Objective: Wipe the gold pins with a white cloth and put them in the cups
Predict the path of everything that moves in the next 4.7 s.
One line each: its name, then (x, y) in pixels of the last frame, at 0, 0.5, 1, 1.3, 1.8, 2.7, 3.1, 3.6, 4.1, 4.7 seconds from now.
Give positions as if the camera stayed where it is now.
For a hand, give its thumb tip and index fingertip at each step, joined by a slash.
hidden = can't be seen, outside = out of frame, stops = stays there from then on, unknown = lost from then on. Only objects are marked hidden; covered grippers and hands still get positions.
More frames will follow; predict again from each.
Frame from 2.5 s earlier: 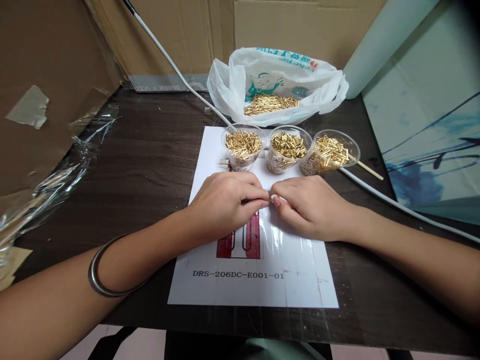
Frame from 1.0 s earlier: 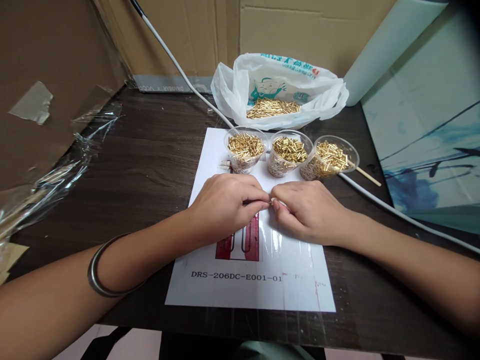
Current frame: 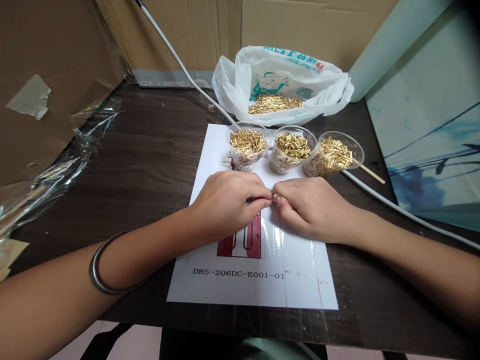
white cloth: (276, 196) (277, 196) (275, 197) hidden hidden (372, 145) (368, 141) (381, 130) (312, 199) (301, 200)
gold pin sleeve: hidden hidden hidden hidden hidden hidden hidden (339, 137) (277, 192) (274, 193)
right hand: (278, 203)/(288, 208) (278, 203)/(288, 208) (279, 203)/(288, 207) (277, 204)/(286, 208) (276, 203)/(284, 207) (337, 157)/(330, 145) (333, 152)/(335, 143) (342, 144)/(347, 136) (291, 197)/(282, 195) (282, 200)/(276, 197)

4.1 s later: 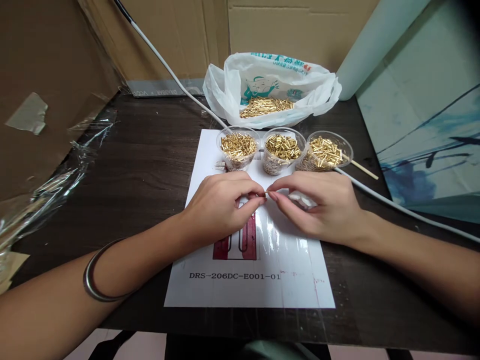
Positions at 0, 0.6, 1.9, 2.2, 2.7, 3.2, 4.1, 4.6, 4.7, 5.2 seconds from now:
white cloth: (301, 199) (294, 200) (293, 196) (293, 197) (292, 197) (290, 197) (288, 200) (289, 202) (292, 202) (298, 196)

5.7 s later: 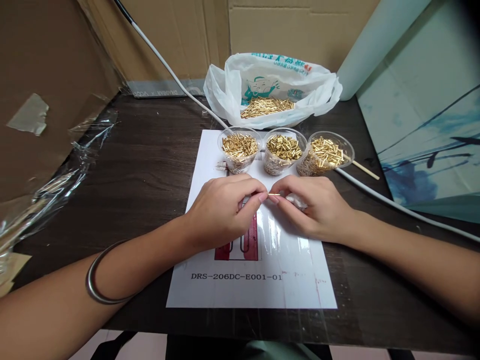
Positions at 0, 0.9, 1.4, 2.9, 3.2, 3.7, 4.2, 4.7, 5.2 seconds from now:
white cloth: (296, 201) (265, 155) (247, 129) (333, 134) (314, 132) (314, 132) (308, 134) (316, 129) (333, 128)
gold pin: (271, 194) (265, 102) hidden hidden hidden hidden hidden hidden hidden
gold pin sleeve: (276, 194) (266, 102) hidden hidden hidden hidden hidden hidden hidden
left hand: (264, 198)/(265, 202) (268, 209)/(267, 208) (270, 209)/(265, 207) (258, 198)/(261, 207) (259, 200)/(261, 203) (265, 196)/(259, 206) (266, 204)/(265, 207) stops
right hand: (277, 204)/(274, 198) (263, 106)/(271, 101) (244, 142)/(239, 149) (294, 153)/(291, 146) (287, 151)/(286, 145) (287, 142)/(288, 143) (286, 144)/(286, 145) (291, 138)/(287, 140) (298, 141)/(291, 140)

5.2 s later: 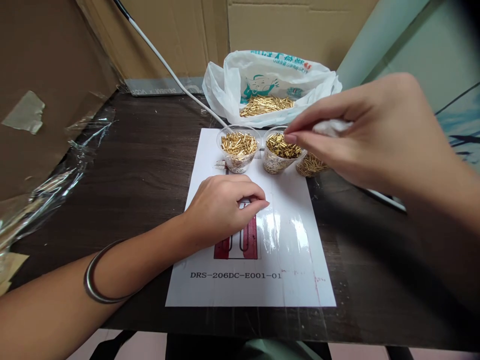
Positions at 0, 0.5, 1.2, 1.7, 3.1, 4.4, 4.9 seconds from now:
white cloth: (331, 128) (292, 196) (296, 196) (294, 200) (292, 200) (283, 191) (280, 195)
gold pin: (285, 135) (267, 198) (265, 202) (263, 203) (264, 200) (266, 198) (263, 196)
right hand: (297, 141)/(290, 140) (269, 203)/(270, 200) (274, 202)/(270, 201) (273, 208)/(267, 205) (273, 205)/(270, 203) (285, 194)/(270, 196) (271, 205)/(264, 196)

